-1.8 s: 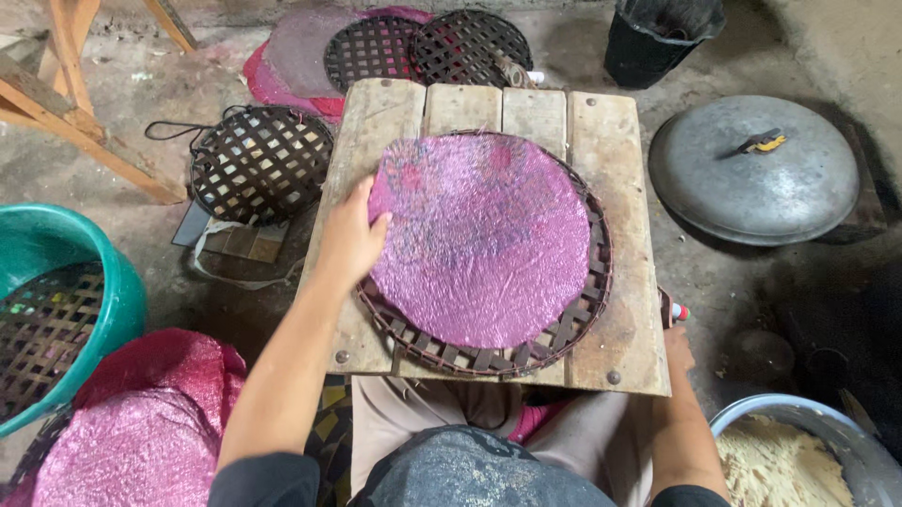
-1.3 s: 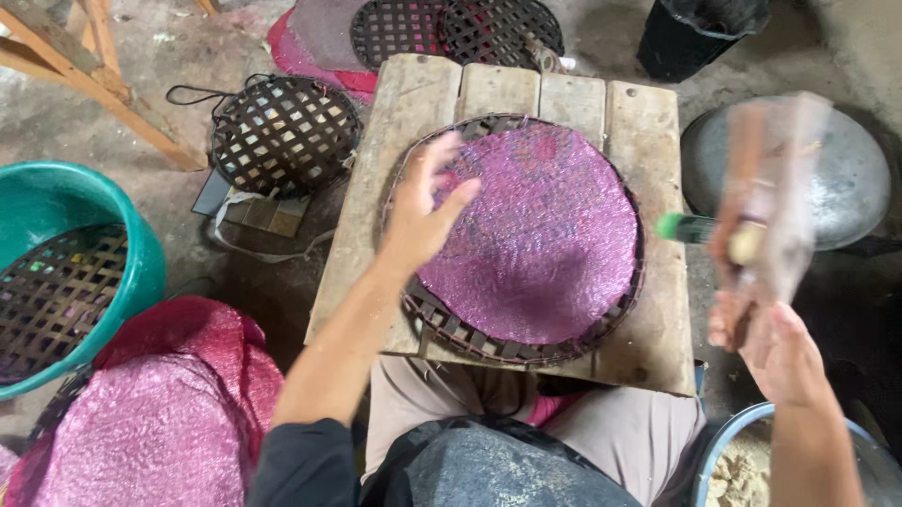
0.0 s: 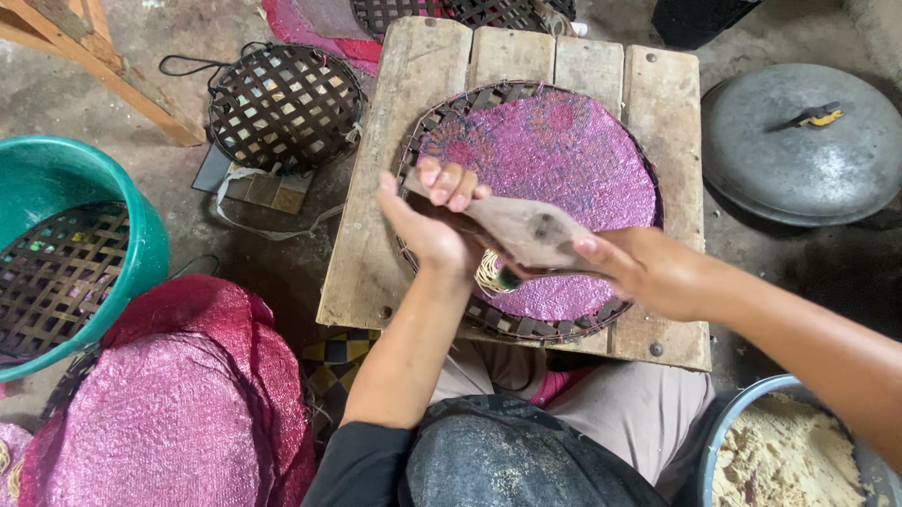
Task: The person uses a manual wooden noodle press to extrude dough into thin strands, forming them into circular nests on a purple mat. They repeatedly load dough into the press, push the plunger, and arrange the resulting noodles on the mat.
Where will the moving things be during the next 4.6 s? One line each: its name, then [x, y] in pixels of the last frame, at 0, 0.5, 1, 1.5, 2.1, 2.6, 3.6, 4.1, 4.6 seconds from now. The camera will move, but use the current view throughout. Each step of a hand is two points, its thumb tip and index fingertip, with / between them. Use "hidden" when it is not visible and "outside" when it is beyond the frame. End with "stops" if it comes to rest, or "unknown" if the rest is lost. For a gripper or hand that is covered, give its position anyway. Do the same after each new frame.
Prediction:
wooden press barrel with green nozzle: [519, 256] [548, 240] [563, 192] [614, 206] [559, 384] [579, 318] [677, 360] [725, 389] [735, 391]
wooden press plunger with white piston: [538, 228] [580, 219] [603, 181] [677, 207] [645, 439] [754, 385] [782, 353] [838, 394] [842, 389]
wooden dough stick: hidden hidden hidden hidden hidden outside [767, 495] outside outside
left hand: [382, 169]/[427, 185] [461, 184]/[509, 200] [476, 240]/[469, 185] [527, 241]/[556, 188] [562, 394]/[609, 374] [558, 355]/[595, 360] [698, 399]/[705, 384] [755, 431]/[769, 400] [765, 424]/[781, 395]
right hand: [572, 242]/[578, 260] [624, 233]/[623, 270] [635, 207]/[606, 218] [677, 269]/[667, 264] [717, 460]/[688, 431] [848, 377]/[844, 365] [707, 477]/[729, 467] outside outside/[707, 481]

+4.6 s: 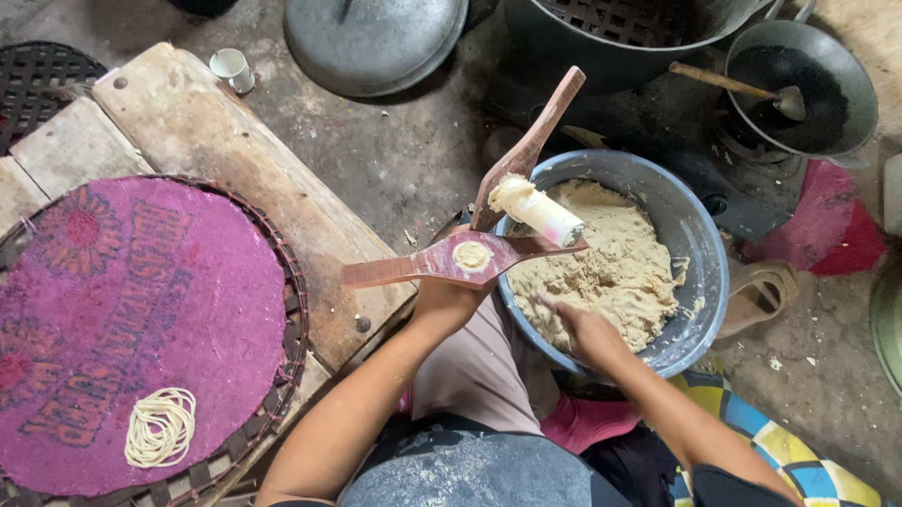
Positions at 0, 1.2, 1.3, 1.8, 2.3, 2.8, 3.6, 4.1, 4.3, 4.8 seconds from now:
wooden press barrel with green nozzle: [471, 259] [536, 241] [539, 243] [532, 198] [523, 216] [490, 233] [515, 197] [439, 313] [301, 370] [233, 417]
wooden press plunger with white piston: [509, 193] [586, 209] [589, 212] [572, 145] [580, 159] [541, 192] [546, 136] [495, 239] [392, 310] [302, 370]
wooden dough stick: [561, 310] [614, 261] [602, 267] [580, 273] [604, 267] [634, 265] [552, 263] [474, 325] stops
left hand: [499, 266]/[488, 236] [558, 260]/[563, 218] [562, 260]/[567, 220] [541, 202]/[534, 157] [539, 216]/[533, 163] [515, 258]/[520, 211] [511, 193]/[485, 133] [450, 347]/[474, 321] [347, 395]/[337, 357] [298, 435]/[281, 397]
right hand: [568, 319]/[553, 301] [628, 270]/[613, 252] [615, 275]/[603, 262] [591, 304]/[589, 268] [618, 276]/[602, 261] [665, 288]/[652, 262] [567, 303]/[562, 274] [566, 258]/[532, 155] [411, 311]/[382, 197] [347, 391]/[279, 319]

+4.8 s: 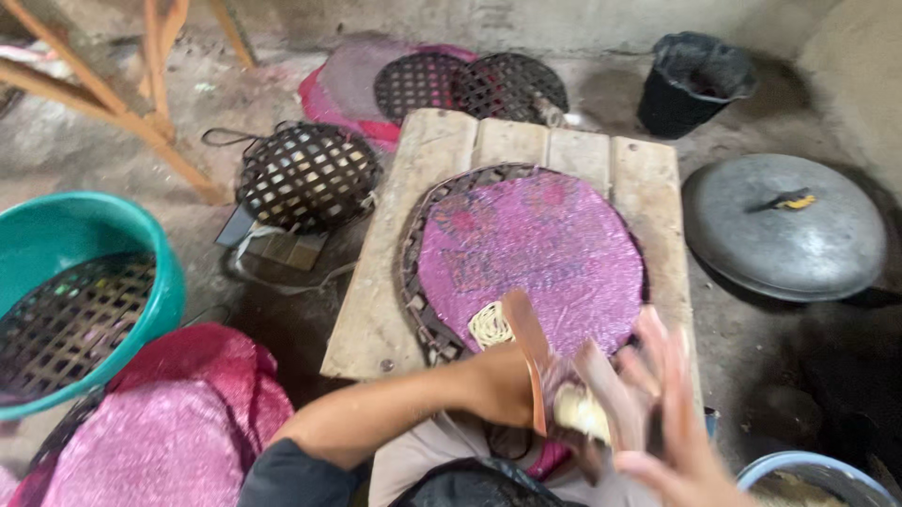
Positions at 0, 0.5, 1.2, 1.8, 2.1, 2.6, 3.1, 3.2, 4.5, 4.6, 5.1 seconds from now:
wooden press barrel with green nozzle: [536, 373] [656, 336] [522, 349] [505, 313] [493, 291] [513, 275] [551, 246] [591, 248] outside outside outside
wooden press plunger with white piston: [606, 401] [728, 391] [592, 320] [547, 276] [530, 261] [558, 251] [614, 239] [662, 247] outside outside outside
left hand: [561, 432]/[577, 399] [412, 231]/[437, 186] [400, 229]/[489, 182] [420, 228]/[432, 214] [402, 204]/[416, 194] [427, 187]/[470, 180] [467, 310]/[469, 273] [477, 337]/[476, 285] outside outside outside
right hand: [619, 449]/[634, 360] [684, 469]/[652, 385] [637, 349]/[580, 400] [591, 298]/[599, 351] [569, 288]/[599, 355] [599, 274]/[596, 320] [645, 280]/[602, 296] [692, 298]/[621, 300] outside outside outside

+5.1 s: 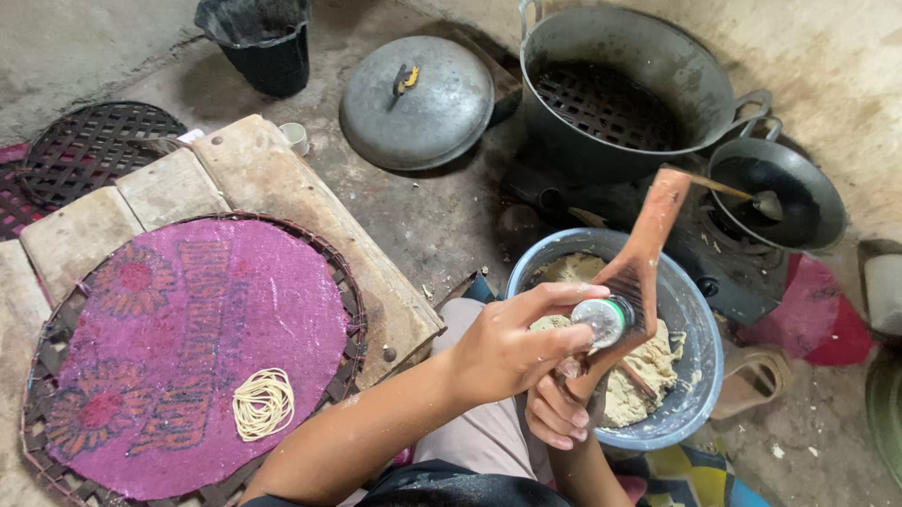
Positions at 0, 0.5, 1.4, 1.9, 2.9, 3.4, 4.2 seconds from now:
wooden press barrel with green nozzle: [623, 310] [598, 312] [442, 322] [189, 439] [135, 428] [179, 367] [133, 403]
wooden press plunger with white piston: [641, 282] [619, 276] [449, 266] [200, 362] [143, 375] [184, 321] [138, 345]
left hand: [575, 347]/[589, 333] [557, 363]/[568, 347] [405, 404]/[393, 390] outside outside outside/[82, 348] outside
right hand: [595, 345]/[578, 376] [575, 356]/[562, 383] [472, 365]/[456, 405] [276, 331]/[317, 382] [188, 366]/[292, 361] [222, 319]/[275, 325] [204, 306]/[266, 338]

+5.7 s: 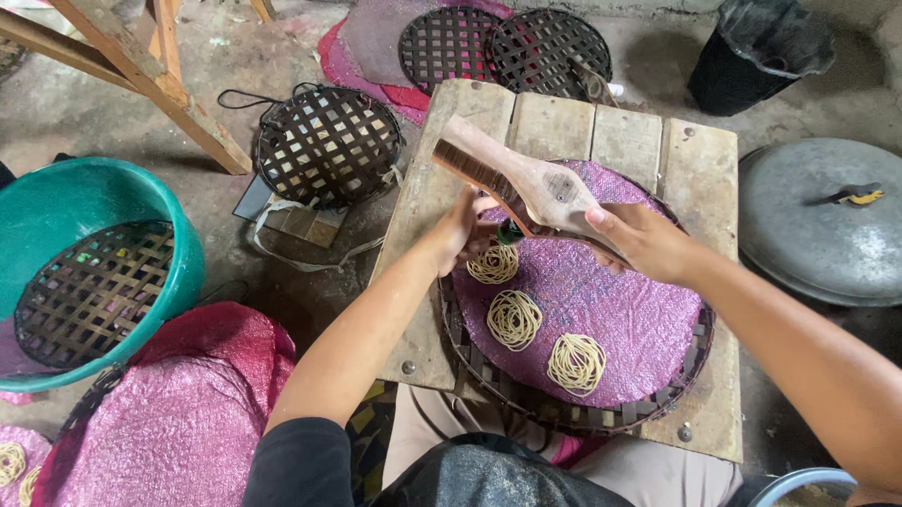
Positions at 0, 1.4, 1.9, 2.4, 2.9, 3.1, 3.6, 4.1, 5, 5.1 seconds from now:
wooden press barrel with green nozzle: [524, 214] [534, 188] [562, 176] [594, 152] [666, 211] [697, 221] [604, 422] [707, 422] [868, 498] [840, 501]
wooden press plunger with white piston: [557, 189] [561, 163] [594, 154] [631, 146] [714, 215] [746, 228] [661, 477] outside outside outside
left hand: [472, 181]/[507, 198] [436, 84]/[468, 109] [501, 110]/[535, 130] [516, 188]/[512, 173] [520, 241]/[535, 227] [524, 241]/[546, 220] [626, 471]/[700, 440] [686, 435]/[729, 422] outside outside
right hand: [590, 208]/[595, 249] [590, 184]/[585, 206] [626, 173]/[619, 191] [654, 176]/[638, 182] [745, 259]/[688, 273] [772, 282]/[706, 279] outside/[730, 443] outside outside outside

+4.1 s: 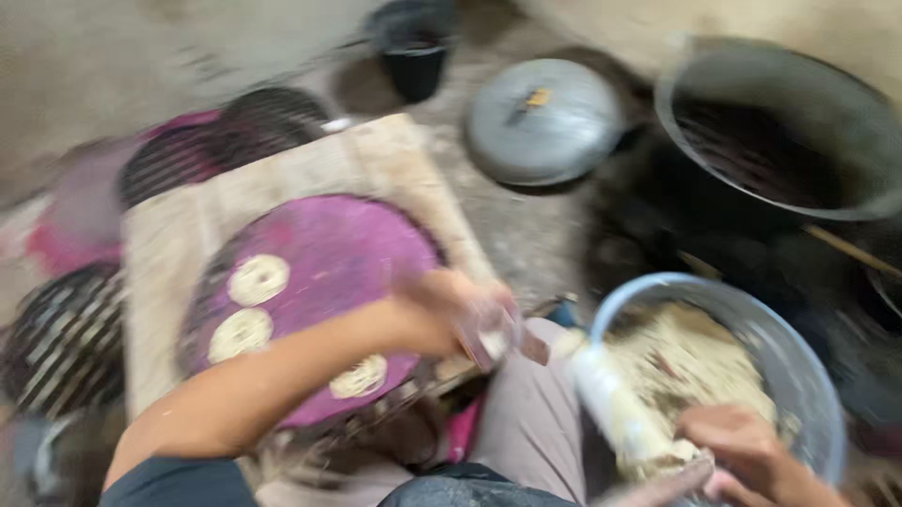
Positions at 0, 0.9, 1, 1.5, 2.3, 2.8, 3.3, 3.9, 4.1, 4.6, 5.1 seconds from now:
wooden press barrel with green nozzle: [486, 331] [617, 298] [611, 312] [611, 314] [477, 334] [467, 362] [571, 355] [571, 330] [601, 306] [635, 340] [635, 309]
wooden press plunger with white piston: [662, 472] [671, 262] [675, 288] [662, 278] [550, 278] [519, 291] [623, 295] [610, 273] [627, 253] [701, 326] [685, 277]
wooden dough stick: hidden [761, 386] [761, 386] [761, 386] [761, 386] [719, 365] [714, 364] [707, 361] [821, 372] outside outside
left hand: [478, 352]/[500, 319] [630, 332]/[641, 300] [612, 349]/[626, 310] [626, 347]/[628, 326] [495, 378]/[504, 370] [489, 392]/[494, 379] [601, 372]/[597, 314] [600, 336]/[603, 311] [624, 315]/[600, 264] [660, 367]/[674, 319] [664, 338]/[652, 297]
right hand: [688, 464]/[681, 439] [767, 332]/[769, 330] [739, 324]/[753, 301] [659, 316]/[667, 305] [697, 378]/[695, 370] [699, 404]/[704, 402] [656, 340]/[681, 355] [659, 387]/[650, 373] [742, 422]/[726, 407] [705, 403]/[691, 384] [695, 435]/[691, 377]

